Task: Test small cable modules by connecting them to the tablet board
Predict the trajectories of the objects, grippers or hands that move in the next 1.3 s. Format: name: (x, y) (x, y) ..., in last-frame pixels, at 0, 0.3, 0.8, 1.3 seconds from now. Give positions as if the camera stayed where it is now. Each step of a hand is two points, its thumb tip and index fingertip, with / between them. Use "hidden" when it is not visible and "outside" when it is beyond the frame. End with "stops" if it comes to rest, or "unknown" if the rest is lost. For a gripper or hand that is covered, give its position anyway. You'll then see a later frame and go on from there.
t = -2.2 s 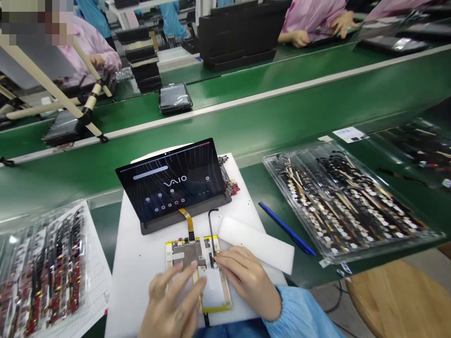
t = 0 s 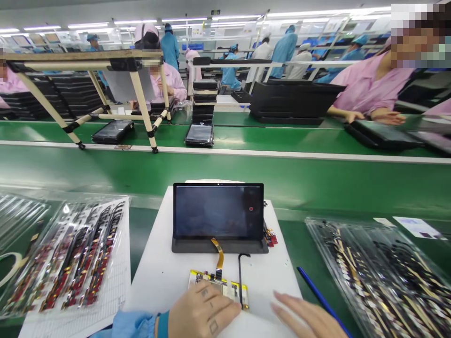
white foam block: (255, 326) (261, 323) (264, 316) (265, 320)
left hand: (230, 324)/(241, 307) (231, 319)/(238, 296) (226, 308)/(236, 292) (223, 314)/(231, 292)

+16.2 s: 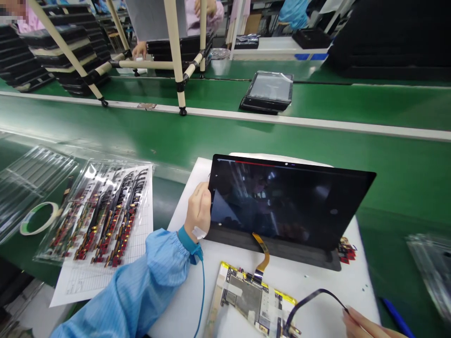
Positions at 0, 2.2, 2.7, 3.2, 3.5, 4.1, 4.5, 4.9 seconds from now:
left hand: (208, 185)/(222, 182) (207, 186)/(222, 182) (207, 185)/(221, 182) (206, 185)/(218, 180) (204, 185)/(214, 176) (204, 184)/(214, 182) stops

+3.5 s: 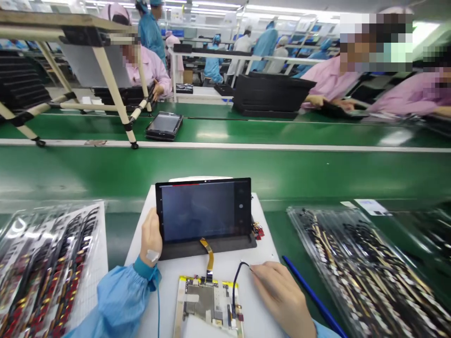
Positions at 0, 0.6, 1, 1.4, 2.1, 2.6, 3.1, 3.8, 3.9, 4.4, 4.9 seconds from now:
left hand: (156, 210)/(166, 200) (155, 209)/(166, 205) (155, 209)/(166, 205) (156, 208)/(167, 204) (156, 209)/(167, 205) (156, 209)/(167, 203) (155, 210)/(167, 205) (155, 209)/(163, 203) (154, 210)/(160, 201) (151, 209)/(155, 200) (150, 209)/(154, 200)
right hand: (259, 273)/(252, 270) (236, 262)/(231, 238) (238, 250)/(236, 230) (238, 249)/(230, 236) (220, 258)/(220, 235) (241, 228)/(247, 207) (240, 211)/(247, 190) (245, 250)/(238, 234) (242, 251)/(234, 236) (242, 253)/(239, 234) (239, 253)/(234, 236)

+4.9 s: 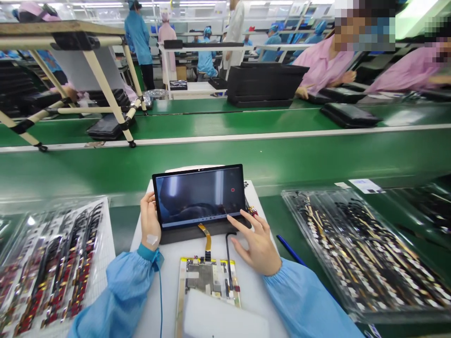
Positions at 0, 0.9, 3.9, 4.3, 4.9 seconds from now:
white foam block: (225, 317) outside (263, 286) (275, 292) (301, 305)
black flex cable module: hidden hidden (358, 232) (331, 234) (236, 264)
left hand: (150, 200)/(153, 192) (172, 252)/(176, 242) unknown
right hand: (235, 234)/(229, 218) outside/(223, 333) (359, 244)/(354, 235) (348, 263)/(348, 254) (244, 296)/(238, 295)

